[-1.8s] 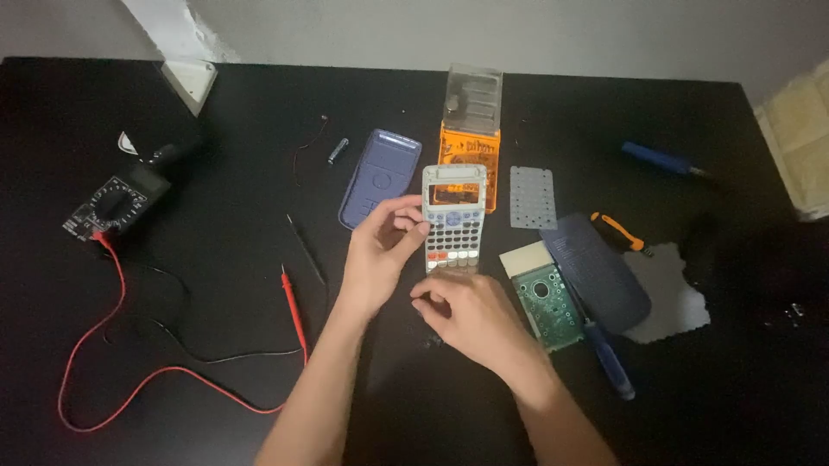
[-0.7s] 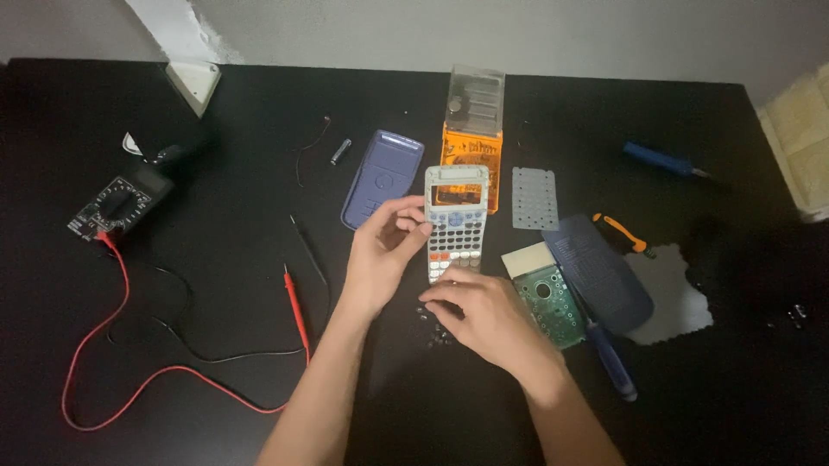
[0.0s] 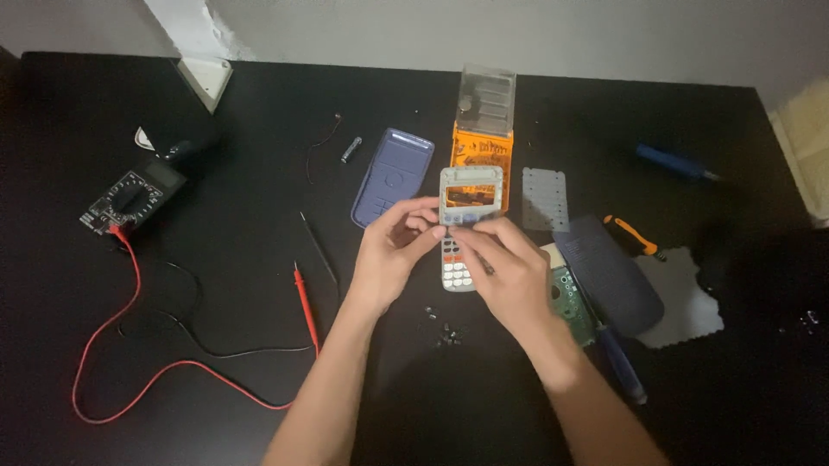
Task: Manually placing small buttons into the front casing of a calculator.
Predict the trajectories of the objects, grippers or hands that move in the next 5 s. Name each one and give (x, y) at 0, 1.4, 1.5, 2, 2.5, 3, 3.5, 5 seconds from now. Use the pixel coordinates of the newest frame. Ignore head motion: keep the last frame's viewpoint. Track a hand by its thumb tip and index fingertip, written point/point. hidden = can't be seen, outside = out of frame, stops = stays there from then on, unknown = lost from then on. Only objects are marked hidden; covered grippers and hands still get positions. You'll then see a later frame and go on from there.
white calculator front casing: (468, 225) (463, 227) (458, 225) (423, 224) (445, 226) (464, 231) (477, 232) (479, 235)
small black calculator button: (449, 233) (511, 222) (502, 227) (481, 230) (485, 228) (489, 234) (464, 244) hidden
left hand: (450, 233)/(444, 200) (444, 231)/(439, 201) (437, 228)/(432, 198) (399, 224)/(394, 193) (426, 228)/(420, 197) (444, 234)/(439, 204) (455, 243)/(445, 212) (458, 247)/(448, 217)
right hand: (461, 235)/(452, 234) (517, 228)/(516, 223) (505, 236)/(504, 225) (484, 238)/(484, 228) (489, 234)/(489, 231) (489, 245)/(495, 228) (472, 247)/(470, 239) (517, 229)/(521, 219)

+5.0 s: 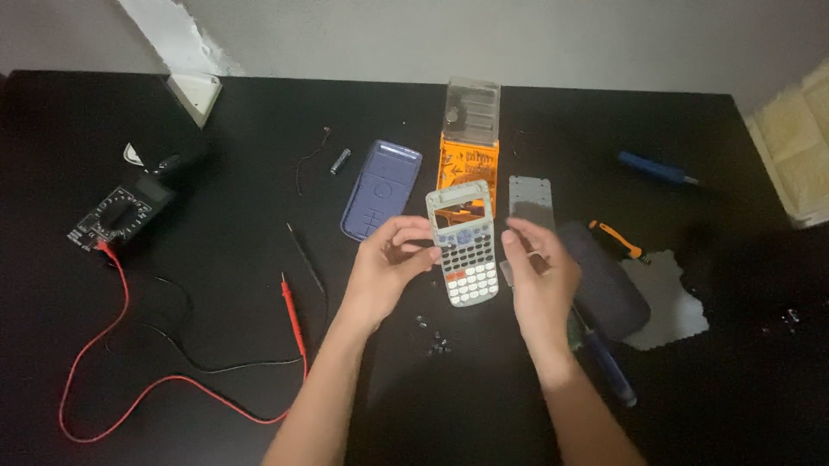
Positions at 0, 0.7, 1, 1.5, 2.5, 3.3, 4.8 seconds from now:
white calculator front casing: (465, 243) (464, 244) (461, 244) (462, 244) (447, 224) (442, 219) (455, 240)
small black calculator button: hidden hidden hidden hidden (435, 285) (433, 273) (479, 244)
left hand: (445, 255)/(435, 226) (444, 254)/(434, 220) (445, 257)/(433, 219) (448, 254)/(436, 220) (428, 242)/(418, 210) (425, 239)/(411, 210) (434, 247)/(427, 214)
right hand: (502, 237)/(506, 227) (490, 241)/(492, 231) (487, 246)/(487, 235) (488, 246)/(489, 238) (445, 290)/(435, 281) (441, 277)/(431, 269) (477, 248)/(482, 239)

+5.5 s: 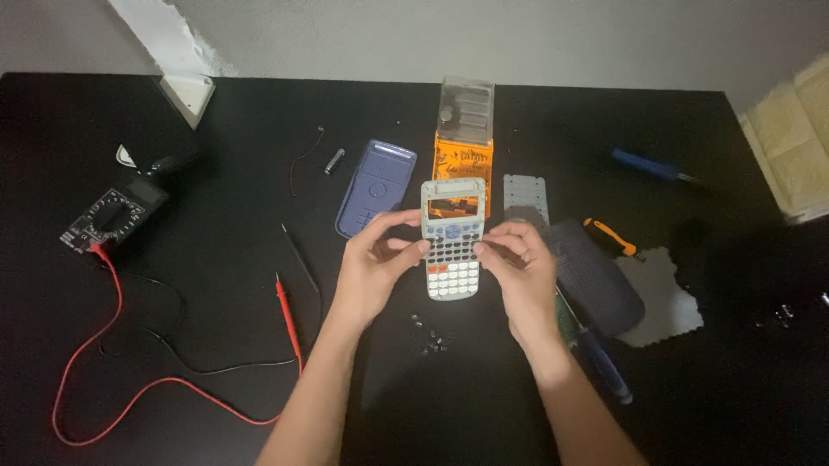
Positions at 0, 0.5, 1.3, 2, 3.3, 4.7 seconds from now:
right hand: (473, 246)/(488, 233) (474, 249)/(487, 237) (479, 248)/(474, 242) (475, 252)/(472, 244) (477, 259)/(472, 249) (508, 242)/(505, 240)

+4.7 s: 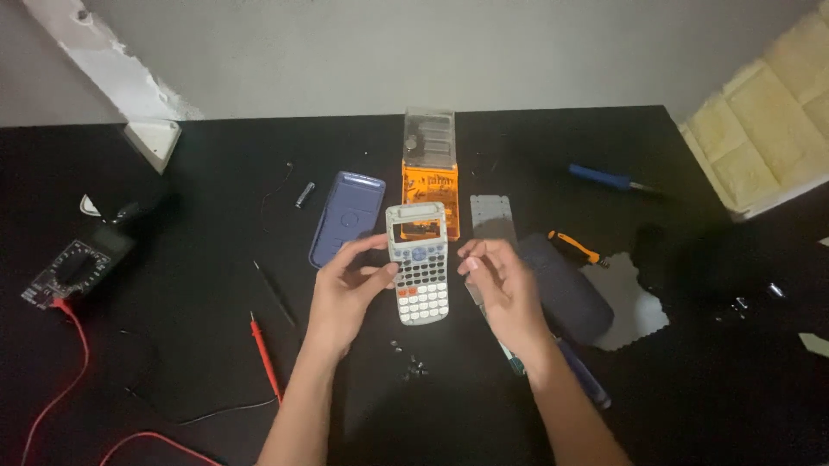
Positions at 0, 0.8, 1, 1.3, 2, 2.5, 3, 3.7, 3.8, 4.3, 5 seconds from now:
small black calculator button: hidden hidden hidden hidden hidden hidden hidden (422, 353) (424, 327) (453, 269) (440, 275)
right hand: (473, 262)/(471, 260) (471, 268)/(465, 255) (466, 270)/(460, 257) (469, 266)/(464, 254) (449, 275)/(450, 265) (446, 276)/(458, 261) (456, 265)/(472, 249) (424, 358)/(421, 356) (426, 332)/(423, 326) (454, 273)/(459, 259) (436, 281)/(437, 271)

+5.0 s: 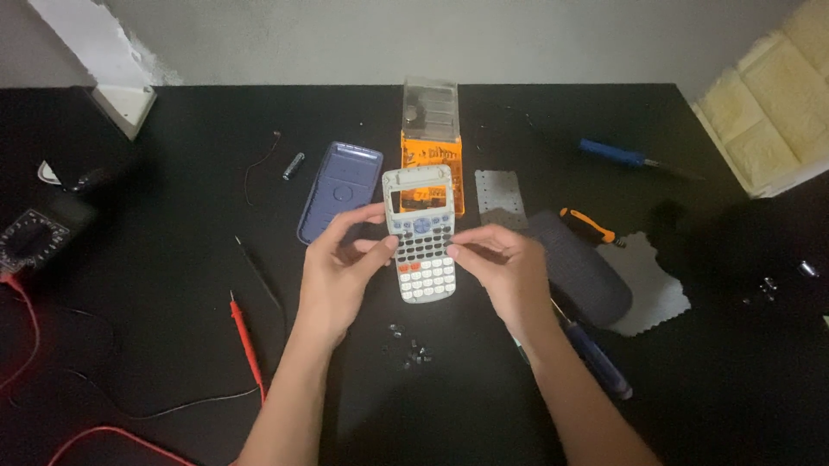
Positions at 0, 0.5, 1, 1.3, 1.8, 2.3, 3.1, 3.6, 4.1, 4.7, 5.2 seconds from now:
small black calculator button: hidden hidden hidden hidden (432, 337) (461, 247) (440, 258) (442, 255) (444, 253) hidden hidden
right hand: (445, 251)/(446, 241) (447, 249)/(456, 239) (454, 265)/(463, 251) (440, 353)/(438, 344) (437, 345)/(435, 340) (464, 254)/(463, 245) (448, 265)/(446, 252) (450, 261)/(448, 248) (445, 260)/(454, 250) (445, 277)/(445, 274) (420, 342)/(410, 342)

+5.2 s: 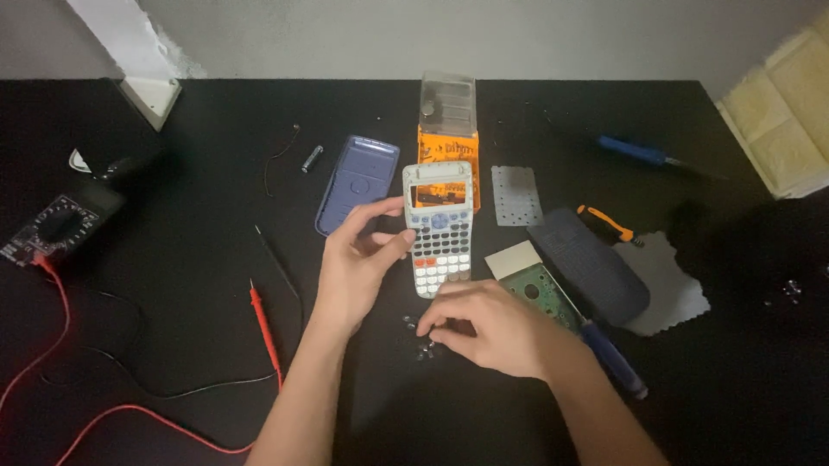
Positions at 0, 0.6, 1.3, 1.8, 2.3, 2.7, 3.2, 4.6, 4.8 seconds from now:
small black calculator button: hidden hidden hidden (446, 268) (455, 244) (457, 243) (465, 237) hidden hidden
right hand: (434, 334)/(424, 333) (426, 330)/(420, 327) (419, 344)/(413, 336) (455, 280)/(447, 274) (464, 248)/(459, 241) (468, 248)/(463, 237) (468, 238)/(481, 228) (433, 313)/(416, 310) (430, 316)/(418, 308)

